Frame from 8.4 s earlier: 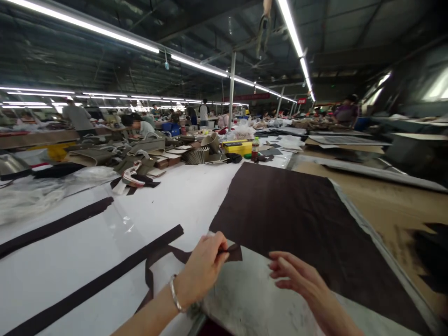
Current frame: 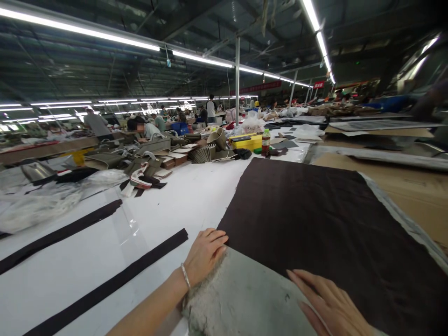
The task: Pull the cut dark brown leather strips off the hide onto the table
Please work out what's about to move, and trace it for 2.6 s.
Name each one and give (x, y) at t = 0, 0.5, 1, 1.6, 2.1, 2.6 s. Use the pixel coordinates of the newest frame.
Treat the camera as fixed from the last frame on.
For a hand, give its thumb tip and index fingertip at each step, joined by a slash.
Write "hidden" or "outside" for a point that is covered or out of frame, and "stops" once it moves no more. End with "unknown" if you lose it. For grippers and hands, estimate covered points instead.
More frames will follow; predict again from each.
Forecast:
long dark brown leather strip: (112, 284) (112, 284) (112, 284) (112, 284) (112, 284) (55, 319)
left hand: (225, 248)/(231, 239) (221, 251)/(226, 240) (226, 248)/(230, 236) (223, 257)/(229, 239) (206, 242)/(211, 241) (177, 235)/(178, 237)
right hand: (309, 303)/(293, 277) (252, 263)/(240, 250) (249, 261)/(238, 245) (256, 276)/(248, 256) (256, 282)/(248, 259) (255, 284)/(244, 265)

